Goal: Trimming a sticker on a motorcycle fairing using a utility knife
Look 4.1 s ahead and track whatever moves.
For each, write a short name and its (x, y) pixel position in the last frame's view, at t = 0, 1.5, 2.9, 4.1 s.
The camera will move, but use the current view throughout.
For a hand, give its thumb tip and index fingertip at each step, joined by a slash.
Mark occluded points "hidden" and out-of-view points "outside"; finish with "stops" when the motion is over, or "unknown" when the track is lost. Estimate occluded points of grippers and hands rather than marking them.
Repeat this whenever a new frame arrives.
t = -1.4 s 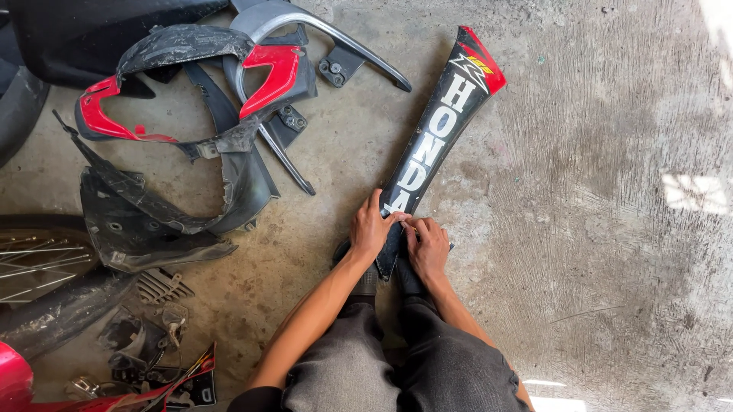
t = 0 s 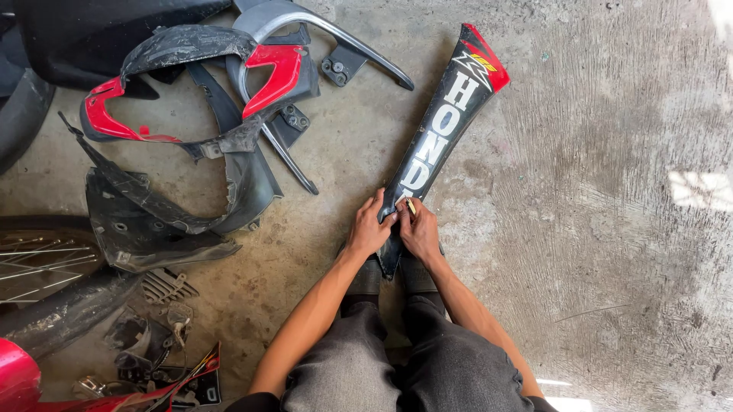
yellow utility knife: (411, 208) (419, 207) (394, 206) (385, 208)

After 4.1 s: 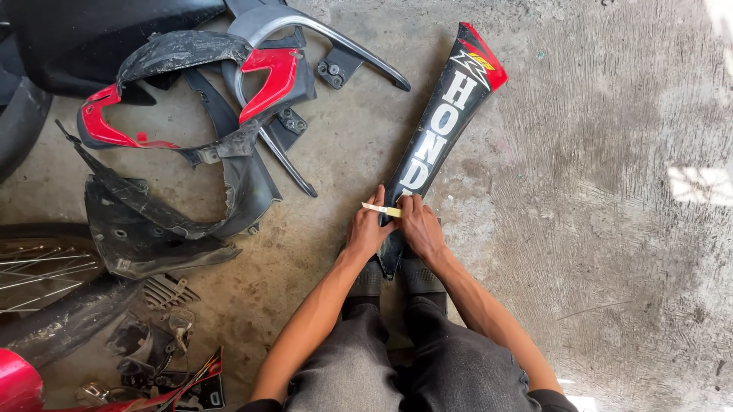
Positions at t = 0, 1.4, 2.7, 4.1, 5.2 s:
yellow utility knife: (384, 209) (403, 193) (409, 223) (418, 226) (419, 226)
right hand: (397, 212)/(404, 203) (422, 202)/(413, 195) (412, 230)/(413, 222) stops

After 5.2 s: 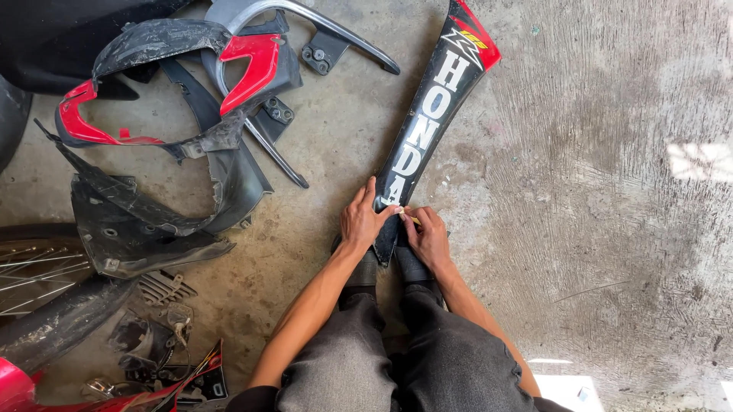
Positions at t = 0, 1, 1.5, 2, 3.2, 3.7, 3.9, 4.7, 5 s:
yellow utility knife: (411, 216) (437, 207) (379, 218) (384, 211) (389, 212) (378, 212) (386, 210) (377, 207) (375, 207)
right hand: (401, 215)/(406, 216) (417, 201)/(433, 194) (395, 211)/(394, 205) (390, 214)/(394, 199) (397, 213)/(395, 202) (395, 210)/(397, 197) (397, 212)/(396, 202) (391, 215)/(394, 197) (390, 213)/(396, 199)

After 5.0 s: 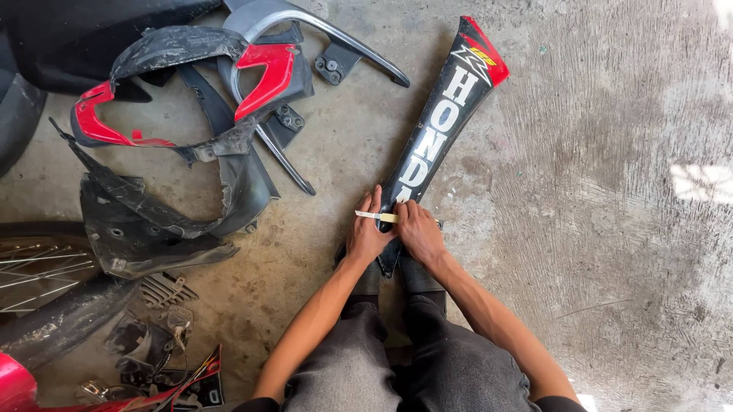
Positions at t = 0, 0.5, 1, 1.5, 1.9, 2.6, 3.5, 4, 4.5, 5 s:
yellow utility knife: (379, 216) (383, 213) (391, 215) (382, 220) (386, 217) (393, 206) (380, 215) (386, 208) (410, 210) (384, 216)

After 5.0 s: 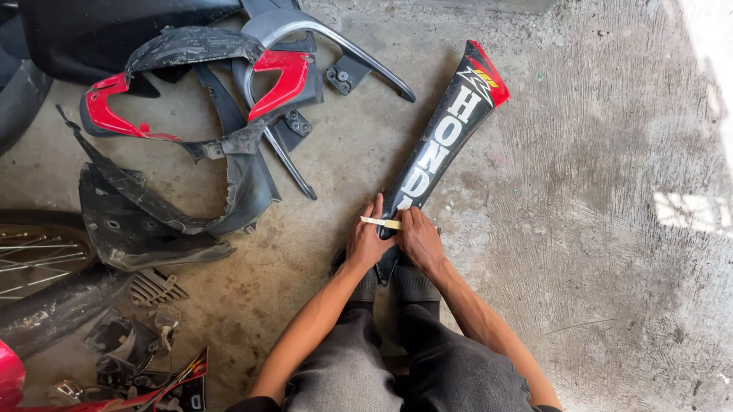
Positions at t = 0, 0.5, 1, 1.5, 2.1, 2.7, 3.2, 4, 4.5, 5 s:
yellow utility knife: (384, 222) (396, 218) (382, 219) (386, 217) (419, 212) (412, 225) (417, 227) (415, 217) (417, 224) (418, 223)
left hand: (404, 238)/(382, 195) (403, 238)/(383, 194) (401, 238)/(382, 195) (399, 234)/(383, 194) (405, 234)/(382, 193) (405, 223)/(385, 186) stops
right hand: (398, 231)/(400, 217) (400, 227)/(401, 220) (397, 230)/(401, 217) (395, 226)/(402, 218) (422, 222)/(423, 207) (411, 232)/(412, 226) (413, 231)/(413, 224) (409, 221)/(411, 215) (412, 229)/(412, 222) (413, 228)/(414, 225)

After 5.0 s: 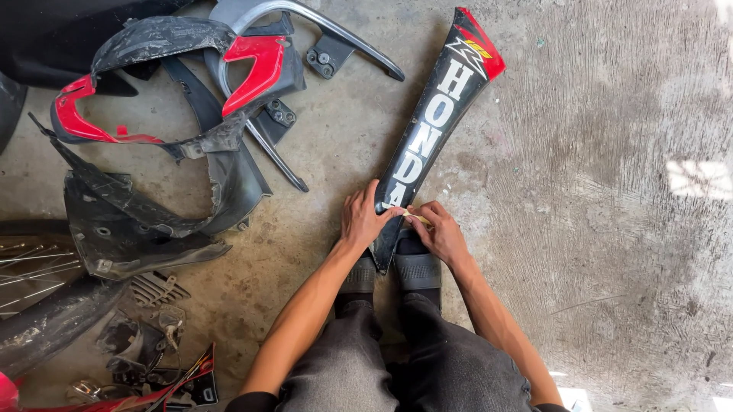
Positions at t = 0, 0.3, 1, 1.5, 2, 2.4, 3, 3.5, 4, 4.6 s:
left hand: (403, 211)/(377, 180) (404, 209)/(377, 181) (403, 208)/(375, 182) (404, 209)/(376, 182) (403, 209)/(375, 182) (403, 208)/(374, 183) (405, 212)/(376, 181) (404, 203)/(384, 164) stops
right hand: (408, 220)/(409, 217) (407, 220)/(406, 215) (401, 220)/(404, 216) (411, 213)/(413, 210) (404, 217)/(406, 211) (409, 212)/(411, 207) (413, 211)/(414, 203) (407, 210)/(409, 201) (406, 215)/(406, 210) (405, 214)/(408, 213)

